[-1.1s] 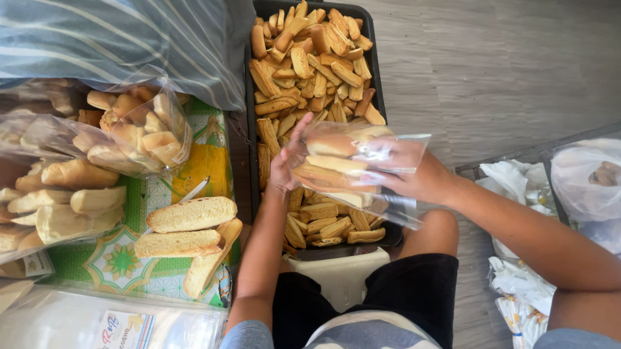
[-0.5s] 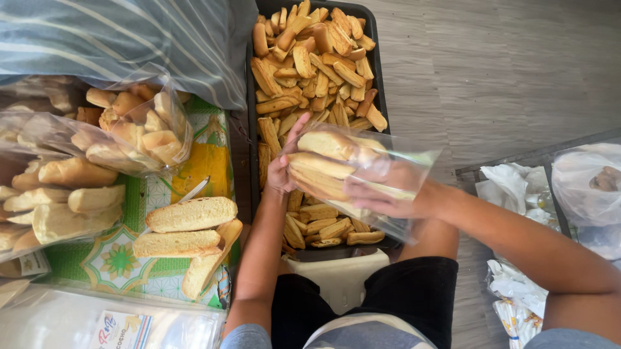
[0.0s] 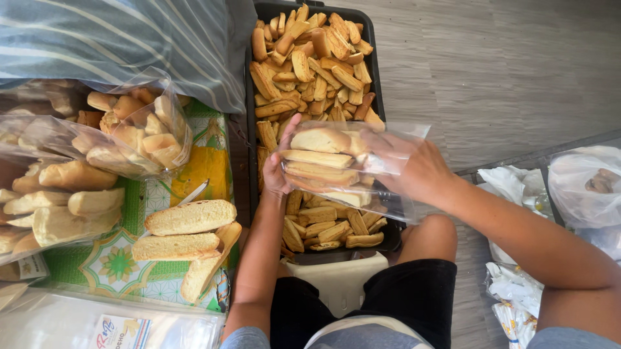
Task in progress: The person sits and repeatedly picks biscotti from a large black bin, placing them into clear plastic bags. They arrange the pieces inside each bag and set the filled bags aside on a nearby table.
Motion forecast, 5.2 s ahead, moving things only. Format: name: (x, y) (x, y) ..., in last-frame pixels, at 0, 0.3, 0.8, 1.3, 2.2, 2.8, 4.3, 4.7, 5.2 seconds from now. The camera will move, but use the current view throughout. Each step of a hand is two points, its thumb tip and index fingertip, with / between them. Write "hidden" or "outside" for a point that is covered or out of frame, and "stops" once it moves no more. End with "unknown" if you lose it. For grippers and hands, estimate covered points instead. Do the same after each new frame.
clear plastic bag of biscotti: (347, 169) (347, 171) (360, 173) (344, 172) (354, 168) (349, 156) (360, 173) stops
left hand: (276, 156)/(300, 117) (272, 157)/(298, 115) (291, 169)/(302, 116) (276, 161)/(294, 115) (283, 164)/(291, 116) (279, 162)/(286, 114) (288, 172)/(297, 118) (286, 176)/(293, 115) (290, 159)/(306, 119)
right hand: (371, 166)/(362, 134) (380, 160)/(367, 144) (362, 171)/(343, 141) (362, 163)/(350, 156) (346, 155)/(351, 128) (346, 145)/(353, 122) (379, 156)/(373, 145) (377, 170)/(364, 152) (362, 192)/(350, 172)

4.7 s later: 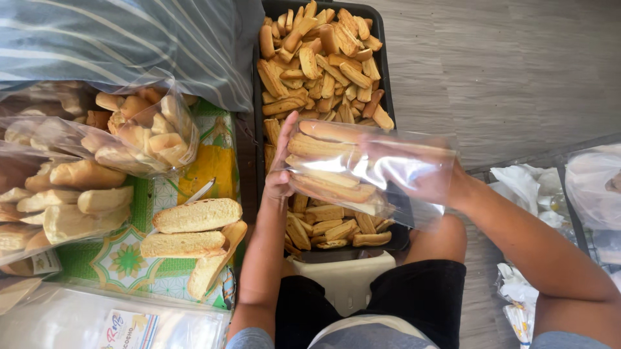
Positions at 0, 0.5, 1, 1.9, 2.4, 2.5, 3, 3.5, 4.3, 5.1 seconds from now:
clear plastic bag of biscotti: (364, 172) (367, 171) (373, 180) (357, 158) (351, 138) (351, 140) (369, 177) (396, 238) (385, 226) (333, 219)
long biscotti piece: hidden hidden hidden hidden hidden hidden (402, 166) (377, 230) hidden hidden
left hand: (290, 177)/(297, 114) (294, 159)/(311, 118) (300, 162)/(323, 124) (295, 148)/(311, 117) (283, 140)/(300, 112) (282, 141)/(300, 113) (315, 161)/(330, 134) (339, 218)/(357, 187) (291, 205)/(330, 174) (261, 195)/(302, 151)
right hand: (382, 170)/(368, 152) (366, 193)/(355, 173) (377, 192)/(362, 181) (419, 157)/(417, 150) (354, 196)/(351, 189) (368, 183)/(371, 173) (435, 173)/(436, 155) (401, 237)/(389, 212) (459, 312)/(468, 298) (421, 315)/(432, 303)

